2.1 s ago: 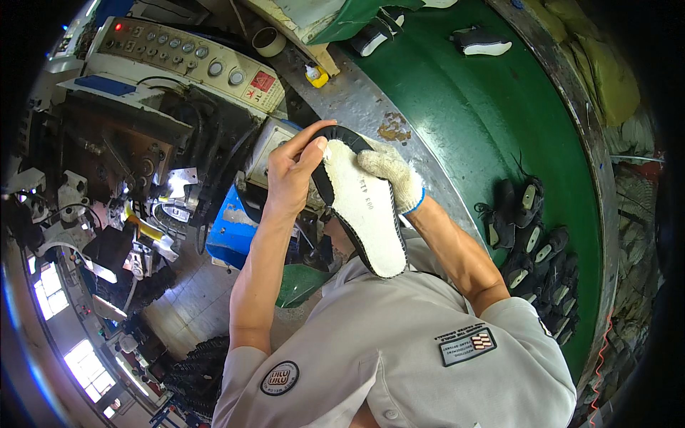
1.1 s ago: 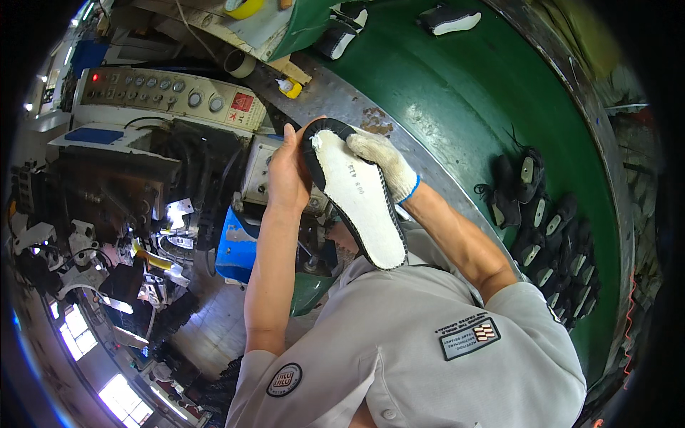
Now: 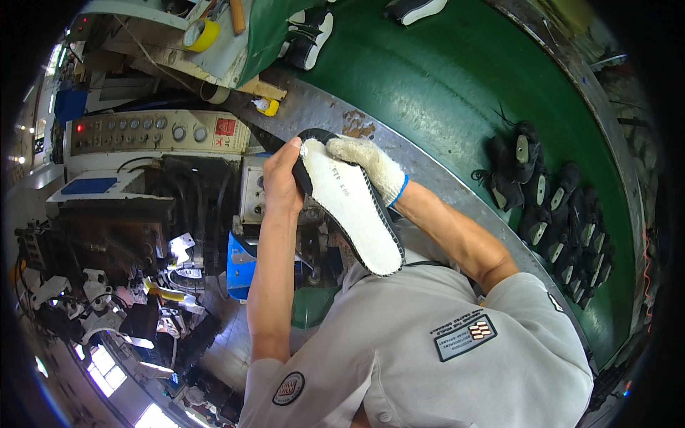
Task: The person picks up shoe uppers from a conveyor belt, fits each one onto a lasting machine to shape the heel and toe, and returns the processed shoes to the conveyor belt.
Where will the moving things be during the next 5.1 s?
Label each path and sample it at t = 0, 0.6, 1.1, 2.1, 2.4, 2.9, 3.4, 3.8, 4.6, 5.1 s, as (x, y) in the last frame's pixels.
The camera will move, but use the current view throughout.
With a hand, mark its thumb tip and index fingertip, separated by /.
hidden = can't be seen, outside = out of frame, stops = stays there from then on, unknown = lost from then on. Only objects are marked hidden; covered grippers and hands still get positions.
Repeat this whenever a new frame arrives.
black shoe upper on last with white insole: (348, 201) (355, 185) (341, 151) (354, 130) stops
black shoe upper on last with white insole: (415, 9) (415, 9) (415, 9) (415, 9) (424, 8) (372, 58) (242, 255) (220, 287) (200, 291) (201, 290)
left hand: (295, 142)/(309, 140) (314, 133)/(321, 131) (319, 118)/(318, 118) (336, 183)/(338, 185) (349, 209)/(352, 212) (307, 198)/(310, 194) (219, 244)/(220, 233) (205, 279)/(204, 279) (207, 294)/(211, 280) (204, 291)/(209, 280)
right hand: (332, 147)/(320, 151) (352, 135)/(338, 136) (354, 195)/(377, 146) (400, 58)/(420, 61) (407, 12)/(440, 28) (399, 76)/(378, 72) (252, 224)/(249, 224) (219, 263)/(223, 254) (204, 266)/(205, 264) (203, 265)/(205, 266)

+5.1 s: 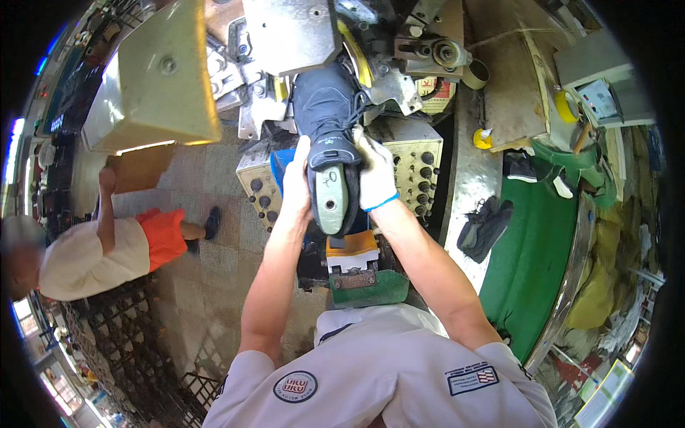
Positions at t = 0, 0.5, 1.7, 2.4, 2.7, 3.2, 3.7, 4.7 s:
black shoe upper on last with white insole: (330, 144) (333, 146) (336, 144) (336, 144) (336, 144) (369, 209) (481, 252) (503, 280)
black shoe upper on last with white insole: hidden hidden (312, 228) (384, 274) (477, 266) (493, 312) stops
left hand: (300, 139)/(328, 144) (305, 145)/(332, 151) (331, 252)/(314, 251) (376, 289)/(369, 260) (341, 179)/(289, 162) (338, 217)/(343, 200) (461, 268)/(486, 295) (361, 244)/(358, 233)
right hand: (360, 132)/(344, 129) (363, 128)/(350, 130) (459, 215)/(447, 206) (454, 243)/(422, 230) (516, 243)/(505, 229) (518, 278)/(522, 284) (556, 264)/(532, 226) (518, 240)/(520, 245)

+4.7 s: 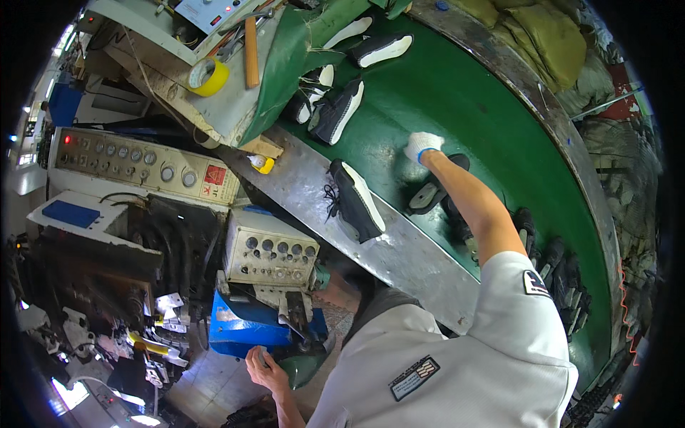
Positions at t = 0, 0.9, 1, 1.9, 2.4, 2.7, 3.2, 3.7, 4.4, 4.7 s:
black shoe upper on last with white insole: (338, 111) (311, 207) (301, 249) (204, 346) (198, 340) (195, 338) (204, 330) (210, 354) (211, 355) (213, 360)
black shoe upper on last with white insole: (312, 94) (312, 94) (312, 94) (312, 94) (312, 94) (312, 94) (312, 94) (312, 94) (312, 94) (316, 111)
left hand: (264, 354)/(259, 349) (262, 349)/(260, 347) (242, 332)/(246, 323) (185, 352)/(179, 346) (194, 351)/(197, 338) (192, 348)/(197, 335) (200, 345)/(206, 330) (201, 364)/(198, 354) (209, 359)/(206, 362) (208, 364)/(204, 366)
right hand: (407, 147)/(419, 143) (341, 203)/(319, 193) (323, 226)/(300, 236) (195, 342)/(191, 327) (192, 329)/(189, 320) (191, 329)/(191, 324) (200, 317)/(202, 320) (271, 282)/(269, 277) (347, 136)/(346, 136) (317, 105)/(329, 105)

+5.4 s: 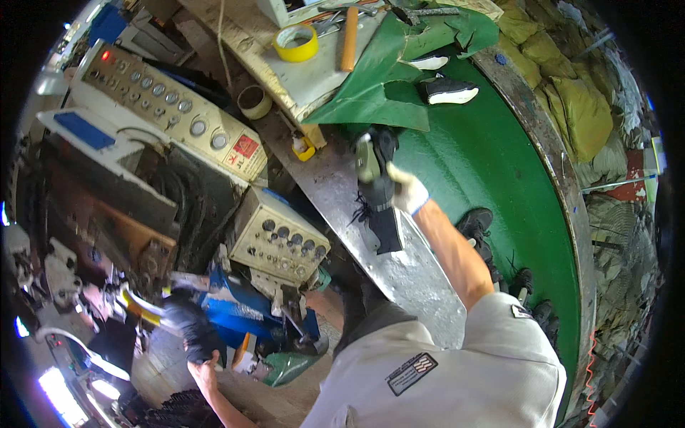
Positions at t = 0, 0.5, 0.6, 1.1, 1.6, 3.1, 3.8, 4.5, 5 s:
black shoe upper on last with white insole: (193, 326) hidden hidden hidden hidden hidden (275, 303) (224, 372) (389, 266)
black shoe upper on last with white insole: (375, 166) (238, 334) (221, 345) (188, 337) (171, 330) (168, 337) (173, 349) (173, 349) (183, 315)
left hand: (215, 355)/(206, 347) (202, 307)/(207, 293) (193, 315)/(199, 307) (177, 324)/(169, 315) (183, 320)/(192, 307) (187, 315)/(197, 304) (286, 321)/(264, 317) (249, 400)/(213, 401) (198, 317)/(185, 315)
right hand: (391, 165)/(372, 162) (266, 298)/(258, 293) (245, 312)/(240, 305) (205, 307)/(201, 297) (184, 297)/(185, 291) (185, 295)/(193, 302) (294, 278)/(296, 269) (216, 400)/(203, 372) (387, 236)/(378, 237)

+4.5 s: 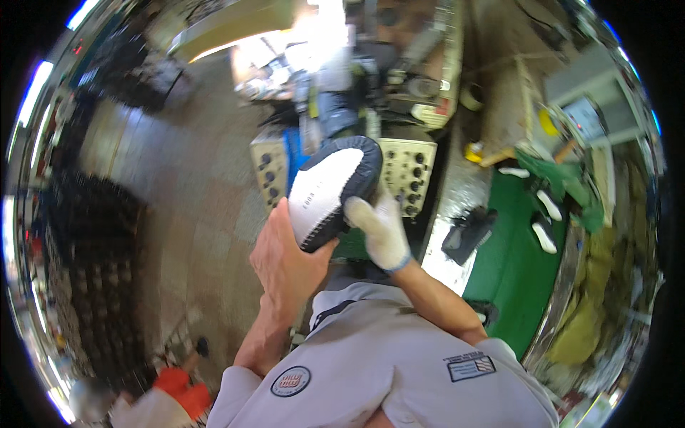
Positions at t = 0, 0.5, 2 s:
black shoe upper on last with white insole: (333, 193) (469, 263) (495, 301)
black shoe upper on last with white insole: (337, 112) (337, 117) (387, 190)
left hand: (330, 240)/(287, 201) (346, 135)/(328, 120) (365, 204)/(359, 193)
right hand: (351, 200)/(351, 167) (499, 243)/(488, 240) (520, 326)/(512, 334)

